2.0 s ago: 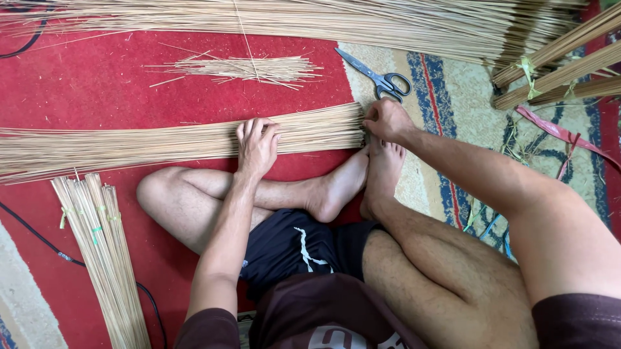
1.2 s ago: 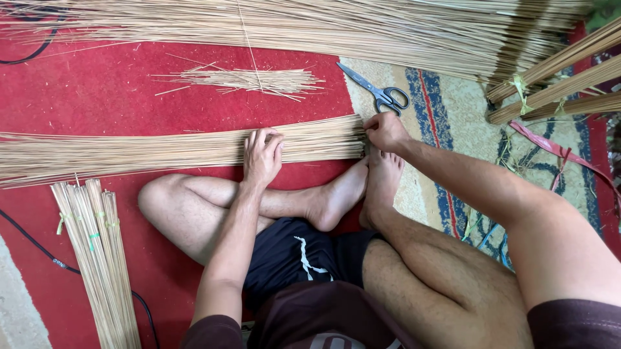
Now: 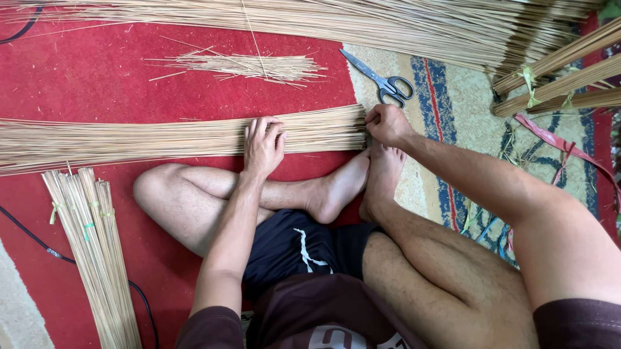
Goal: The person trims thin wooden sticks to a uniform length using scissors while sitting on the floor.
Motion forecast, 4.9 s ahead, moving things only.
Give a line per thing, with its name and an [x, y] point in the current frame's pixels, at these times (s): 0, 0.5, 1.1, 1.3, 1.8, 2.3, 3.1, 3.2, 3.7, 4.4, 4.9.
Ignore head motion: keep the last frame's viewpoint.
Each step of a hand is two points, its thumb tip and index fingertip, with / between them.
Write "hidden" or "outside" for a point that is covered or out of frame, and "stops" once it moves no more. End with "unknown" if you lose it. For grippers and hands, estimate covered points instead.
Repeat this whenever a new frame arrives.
small pile of stick offcuts: [252, 66] [252, 66] [252, 66] [252, 66] [252, 66] [252, 66] [236, 72] [233, 71] [227, 76] [232, 73] [247, 82]
short thin wooden stick: [254, 39] [254, 39] [254, 39] [254, 20] hidden hidden hidden hidden hidden hidden hidden
left hand: [284, 134]/[284, 128] [285, 132]/[283, 126] [281, 97]/[280, 86] [277, 70]/[273, 52] [286, 87]/[271, 70] [301, 112]/[295, 92] [272, 101]/[256, 101] [273, 101]/[260, 105] [274, 95]/[269, 105] [266, 86]/[249, 59] [275, 94]/[263, 74]
right hand: [369, 128]/[366, 122] [369, 139]/[370, 127] [374, 119]/[368, 105] [358, 114]/[353, 101] [348, 102]/[338, 91] [361, 88]/[358, 70] [290, 84]/[284, 70] [286, 76]/[280, 62] [283, 87]/[264, 65] [284, 79]/[273, 52] [322, 61]/[324, 48]

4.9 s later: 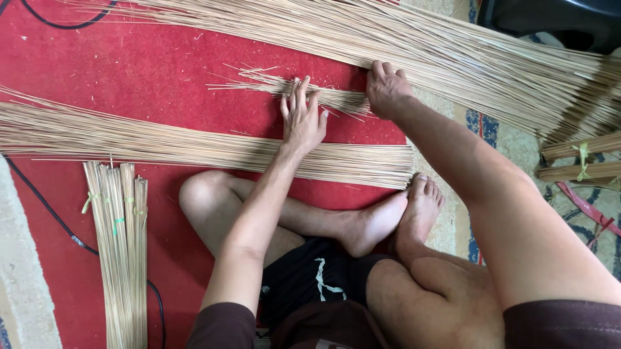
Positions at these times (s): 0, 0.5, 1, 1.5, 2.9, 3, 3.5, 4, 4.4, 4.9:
long thin wooden sticks: hidden hidden hidden hidden [270, 123] [269, 123] [258, 140] [229, 130] [227, 135] [225, 134]
left hand: [324, 113]/[318, 93] [345, 120]/[341, 99] [352, 106]/[352, 88] [360, 106]/[367, 80] [357, 129]/[363, 125] [335, 127]/[341, 123] [366, 143]/[369, 139] [323, 135]/[325, 134] [332, 146]/[332, 147] [331, 153]/[333, 153]
right hand: [374, 89]/[378, 79] [398, 106]/[392, 82] [420, 116]/[418, 101] [419, 115]/[416, 102] [378, 133]/[384, 135] [394, 130]/[397, 131] [379, 145]/[385, 147] [401, 139]/[401, 139] [398, 153]/[398, 151] [397, 159]/[399, 158]

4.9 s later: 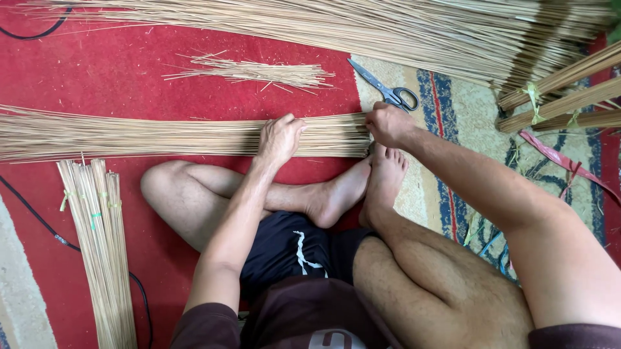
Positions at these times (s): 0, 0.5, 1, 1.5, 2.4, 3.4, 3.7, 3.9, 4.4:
left hand: [301, 130]/[303, 130] [302, 130]/[303, 130] [310, 120]/[311, 120] [308, 119]/[309, 120] [302, 121]/[302, 121] [300, 121]/[297, 120] [300, 122]/[294, 121] [302, 122]/[294, 121] [308, 119]/[301, 115]
right hand: [369, 129]/[371, 127] [370, 130]/[373, 128] [378, 118]/[381, 117] [375, 121]/[378, 117] [371, 125]/[374, 122] [375, 123]/[380, 119] [376, 124]/[380, 120] [376, 124]/[379, 121] [383, 121]/[386, 116]

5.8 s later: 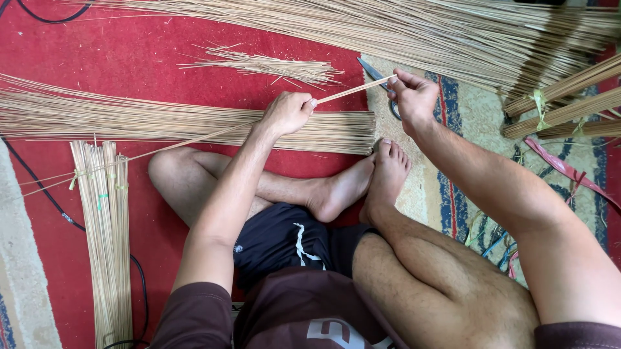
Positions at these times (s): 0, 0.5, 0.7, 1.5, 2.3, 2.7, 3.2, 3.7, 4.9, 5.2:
long thin wooden sticks: [199, 139] [197, 139] [198, 138] [183, 81] [182, 90] [196, 73] [228, 88] [271, 101] [362, 147] [372, 153]
left hand: [310, 107]/[310, 116] [307, 110]/[312, 120] [307, 110]/[310, 117] [313, 111]/[311, 110] [301, 111]/[298, 114] [338, 125]/[339, 127] [321, 120]/[321, 123] [297, 110]/[296, 111] [307, 119]/[307, 121] [322, 122]/[321, 122]
right hand: [391, 80]/[397, 71] [393, 80]/[398, 71] [394, 81]/[400, 73] [368, 123]/[367, 128] [366, 133]/[370, 132] [351, 133]/[350, 135] [349, 134]/[350, 137] [371, 142]/[373, 146] [350, 141]/[346, 149] [345, 135]/[339, 141]

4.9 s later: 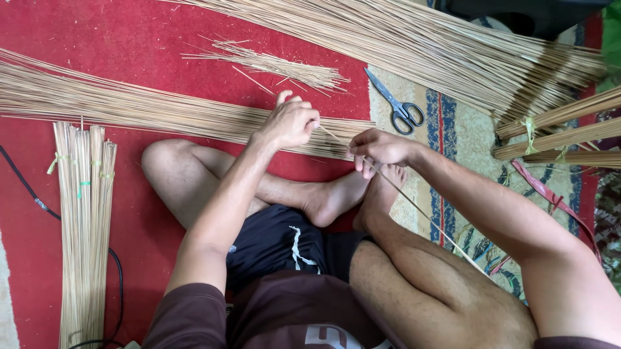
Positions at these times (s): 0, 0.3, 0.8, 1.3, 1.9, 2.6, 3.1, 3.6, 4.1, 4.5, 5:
black-handled scissors: [397, 106] [397, 106] [397, 106] [397, 106] [396, 106] [374, 106] [358, 110] [357, 111] [356, 110] [354, 111] [348, 111]
long thin wooden sticks: [364, 158] [373, 164] [373, 163] [375, 161] [362, 173] [362, 183] stops
left hand: [313, 125]/[312, 127] [329, 129]/[327, 129] [293, 88]/[300, 82] [297, 88]/[302, 78] [307, 107]/[314, 99] [318, 117]/[328, 112] [325, 123]/[334, 117] [328, 125]/[337, 121] stops
right hand: [355, 151]/[349, 158] [349, 144]/[341, 150] [350, 142]/[346, 144] [355, 142]/[350, 146] [402, 129]/[416, 117] [373, 124]/[392, 118] [359, 131]/[387, 119] [360, 133]/[387, 120] [360, 132]/[387, 118] [359, 134]/[384, 120] [356, 132]/[382, 120]

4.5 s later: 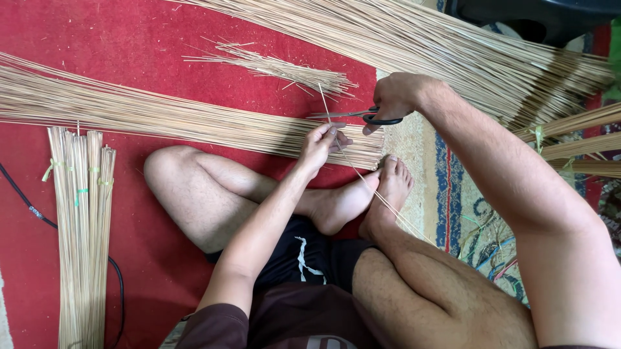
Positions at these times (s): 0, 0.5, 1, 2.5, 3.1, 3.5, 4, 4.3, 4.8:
black-handled scissors: [363, 114] [357, 114] [355, 102] [401, 118] stops
long thin wooden sticks: [371, 188] [370, 188] [374, 193] [380, 169] [304, 120] [254, 102] [202, 84] [187, 58] [196, 107]
left hand: [334, 129]/[343, 124] [332, 128]/[341, 123] [331, 127]/[341, 123] [330, 112]/[342, 106] [326, 125]/[338, 119] [283, 109]/[295, 102] [275, 110]/[285, 104] [327, 129]/[335, 124] [344, 152]/[343, 156]
right hand: [367, 137]/[393, 123] [364, 135]/[391, 123] [359, 120]/[379, 113] [346, 132]/[342, 143] [337, 139]/[332, 147] [360, 144]/[356, 153] [365, 146]/[361, 154] [348, 148]/[345, 154] [359, 141]/[359, 147]

